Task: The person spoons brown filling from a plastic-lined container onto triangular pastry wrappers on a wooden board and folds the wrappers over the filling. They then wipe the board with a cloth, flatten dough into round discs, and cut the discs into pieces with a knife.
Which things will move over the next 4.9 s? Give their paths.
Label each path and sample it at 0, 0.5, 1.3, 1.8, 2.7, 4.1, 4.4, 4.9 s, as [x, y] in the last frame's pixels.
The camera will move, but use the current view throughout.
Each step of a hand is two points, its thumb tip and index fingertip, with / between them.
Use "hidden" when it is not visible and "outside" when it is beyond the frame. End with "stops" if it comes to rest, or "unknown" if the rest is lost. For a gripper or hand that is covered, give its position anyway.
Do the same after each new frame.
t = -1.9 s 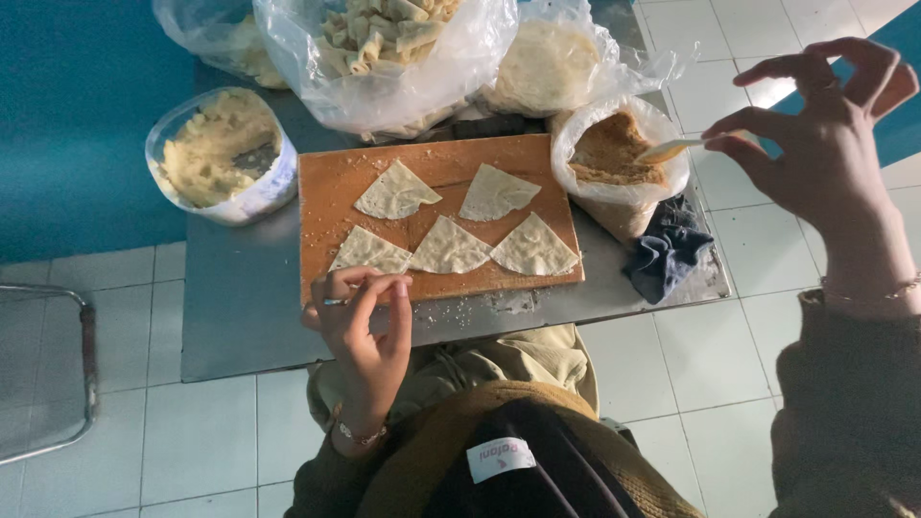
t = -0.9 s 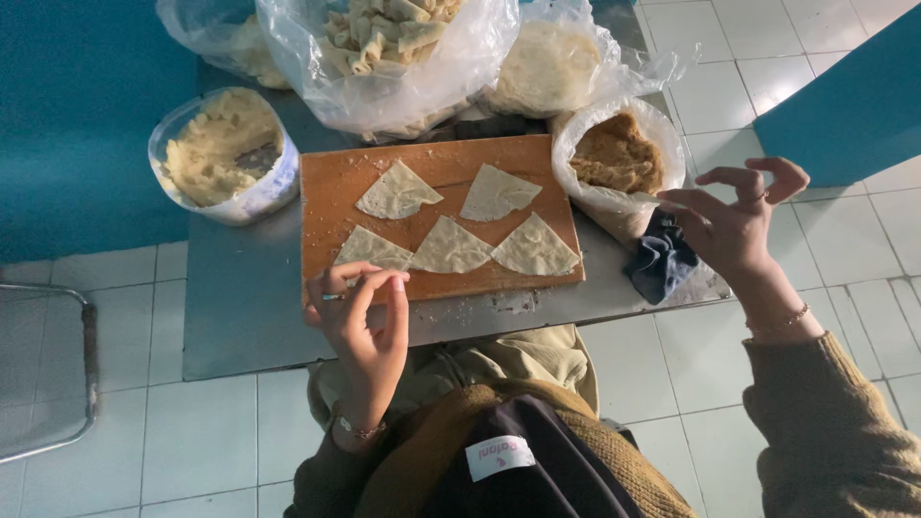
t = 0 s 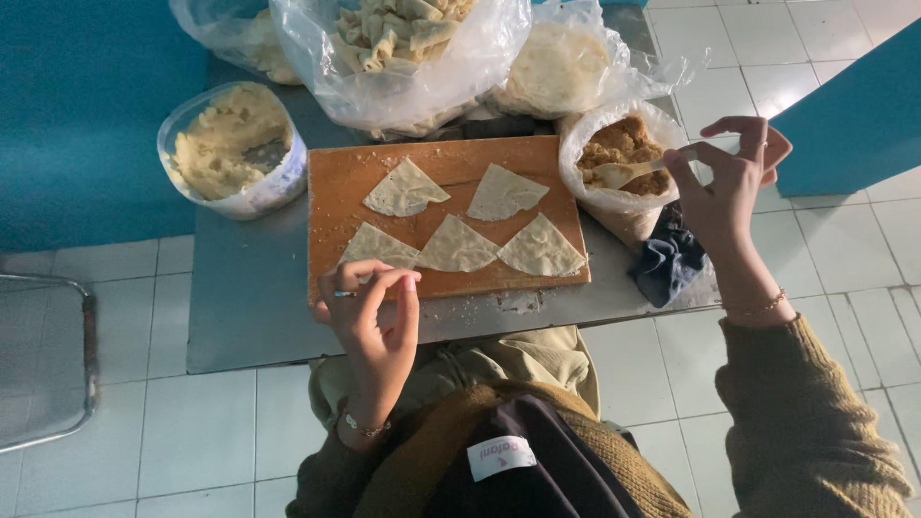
small pale spoon: [655, 165] [671, 153] [482, 210] [473, 209] [558, 217] [549, 217] [552, 214] [621, 162]
left hand: [413, 284]/[415, 278] [418, 281]/[421, 275] [415, 263]/[420, 238] [419, 262]/[430, 236] [483, 250]/[494, 226] [487, 253]/[507, 225] [489, 256]/[505, 231] [499, 240]/[502, 226]
right hand: [666, 166]/[672, 165] [712, 141]/[710, 147] [503, 199]/[510, 190] [489, 201]/[496, 192] [582, 215]/[589, 212] [570, 216]/[578, 209] [577, 208]/[582, 205] [656, 171]/[660, 174]

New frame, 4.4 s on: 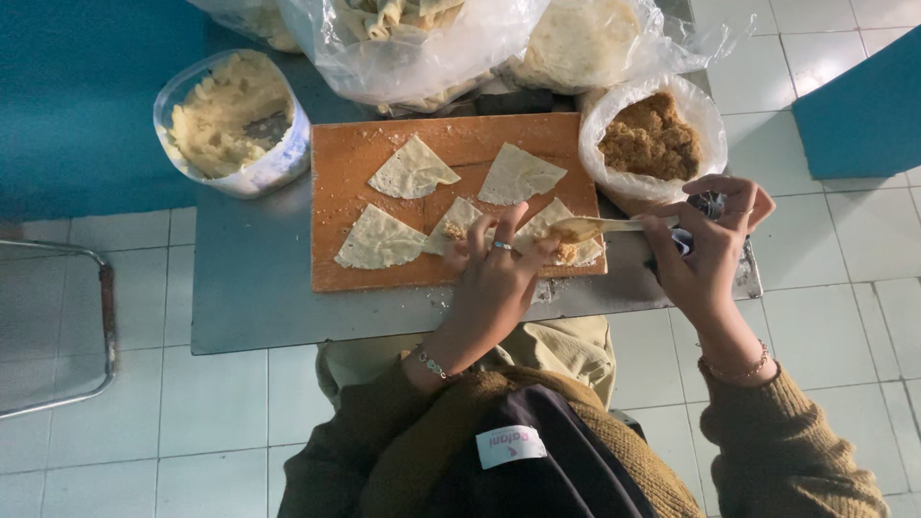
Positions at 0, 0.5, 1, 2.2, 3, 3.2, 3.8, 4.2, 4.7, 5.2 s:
small pale spoon: [610, 226] [693, 165] [682, 151] [552, 119] [562, 116] [561, 116] [552, 110] [430, 120] [409, 139] [402, 147]
left hand: [533, 272]/[555, 245] [548, 256]/[554, 240] [550, 253]/[556, 240] [480, 189]/[513, 153] [473, 193]/[489, 163] [466, 188]/[491, 155] [470, 199]/[496, 164] [366, 203]/[391, 166] [367, 201]/[377, 169] [369, 208]/[387, 176]
right hand: [642, 220]/[647, 217] [739, 178]/[742, 182] [709, 161]/[709, 158] [570, 105]/[579, 99] [581, 101]/[592, 94] [584, 97]/[594, 93] [582, 88]/[589, 84] [448, 106]/[458, 100] [421, 133]/[434, 126] [417, 147]/[423, 140]

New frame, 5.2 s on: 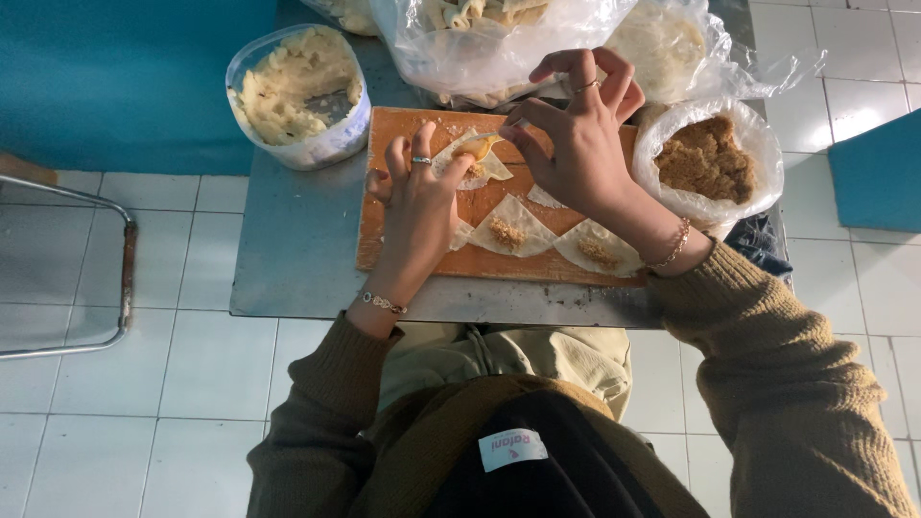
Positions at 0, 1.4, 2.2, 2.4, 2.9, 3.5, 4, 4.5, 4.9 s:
small pale spoon: [498, 138] [739, 164] [747, 149] [635, 157] [438, 194] [431, 193] [429, 188] [484, 186] [728, 155]
left hand: [447, 191]/[468, 164] [452, 163]/[460, 162] [439, 158]/[457, 149] [411, 189]/[427, 178] [379, 242]/[392, 214] [389, 251]/[402, 217] [391, 253]/[406, 222] [425, 261]/[402, 200] [442, 235]/[428, 198]
right hand: [512, 140]/[519, 134] [759, 163]/[765, 169] [789, 137]/[793, 140] [682, 139]/[677, 140] [477, 173]/[485, 171] [466, 176]/[474, 169] [466, 171]/[474, 163] [527, 163]/[536, 163] [787, 161]/[793, 161]

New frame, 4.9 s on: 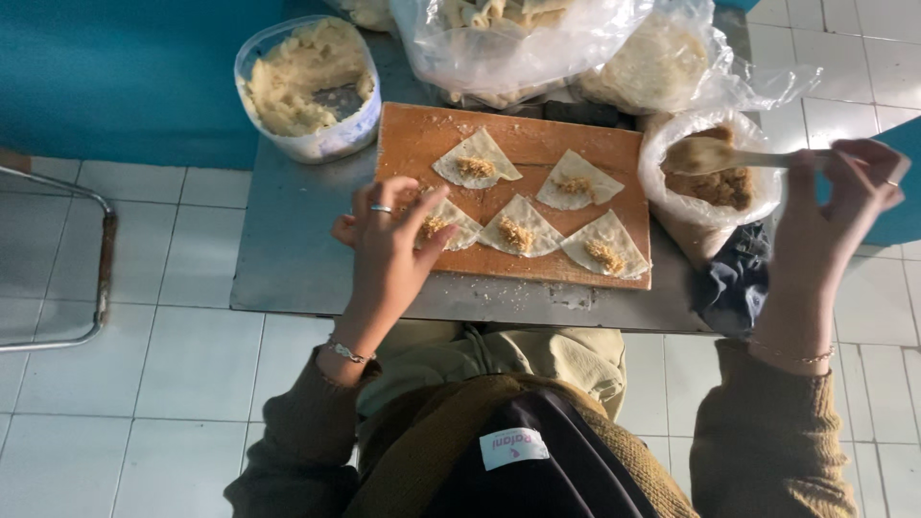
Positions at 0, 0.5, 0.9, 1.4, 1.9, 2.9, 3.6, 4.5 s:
small pale spoon: [745, 158] [725, 184] [749, 181] stops
triangular pastry wrapper: [520, 232] [520, 232] [521, 230] [526, 227] [527, 218] [534, 229] [534, 224] [535, 219]
left hand: [456, 228]/[445, 190] [503, 250]/[489, 237] [500, 239]/[497, 235] [526, 230]/[520, 227] [529, 237]/[549, 206] [531, 261]/[543, 235] [541, 253]/[536, 239] [541, 239]/[538, 221]
right hand: [795, 168]/[800, 168] [699, 223]/[722, 205] [567, 253]/[576, 239] [559, 236]/[564, 222] [542, 236]/[566, 199] [565, 248]/[568, 225] [557, 243]/[563, 238] [554, 250]/[555, 223]

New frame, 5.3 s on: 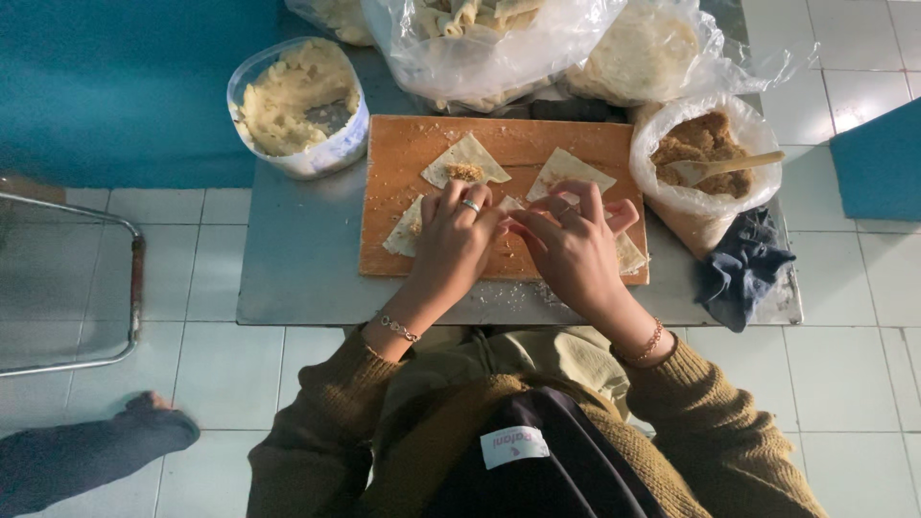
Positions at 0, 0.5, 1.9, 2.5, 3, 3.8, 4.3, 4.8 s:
triangular pastry wrapper: [627, 253] [627, 253] [627, 253] [605, 253] [619, 252] [627, 235] stops
left hand: [506, 230]/[503, 215] [499, 221]/[504, 202] [511, 248]/[500, 244] [566, 259]/[550, 248] [581, 253]/[586, 244] [605, 269]/[636, 222] [595, 270]/[596, 253] [611, 255]/[601, 248]
right hand: [518, 234]/[515, 221] [522, 228]/[514, 212] [555, 21]/outside [641, 276]/[653, 252] [643, 268]/[657, 260] [631, 258]/[655, 225] [625, 284]/[641, 241] [626, 259]/[639, 237]

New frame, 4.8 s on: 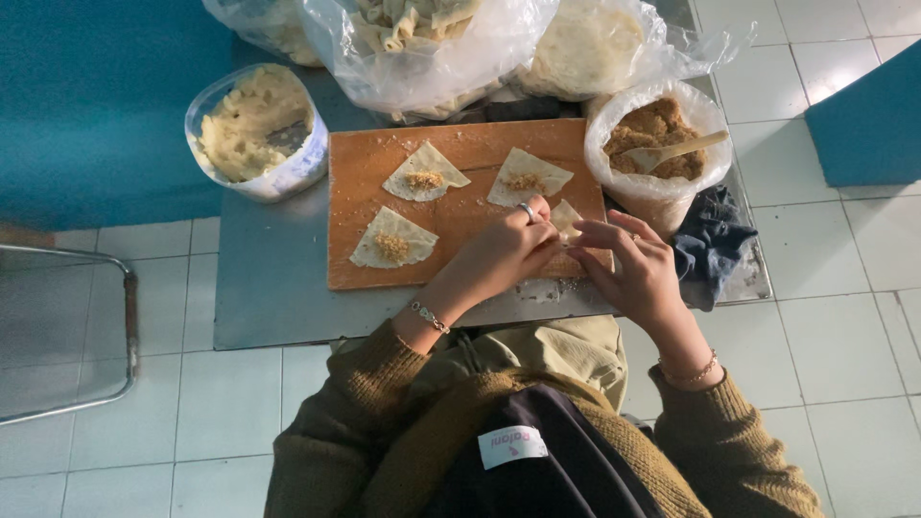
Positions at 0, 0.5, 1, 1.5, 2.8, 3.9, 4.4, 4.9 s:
triangular pastry wrapper: [566, 226] [566, 222] [569, 218] [568, 222] [564, 209] [556, 197] [565, 194] hidden
left hand: [559, 247]/[550, 241] [561, 237]/[557, 230] [554, 227]/[553, 229] [552, 239]/[554, 230] [544, 222]/[541, 219] [489, 189]/[478, 192] [493, 196]/[480, 194] [496, 198]/[488, 188]
right hand: [574, 250]/[582, 228] [572, 242]/[576, 228] [577, 238]/[576, 226] [568, 248]/[572, 231] [572, 233]/[570, 219] [569, 205]/[571, 187] [567, 204]/[574, 186] outside

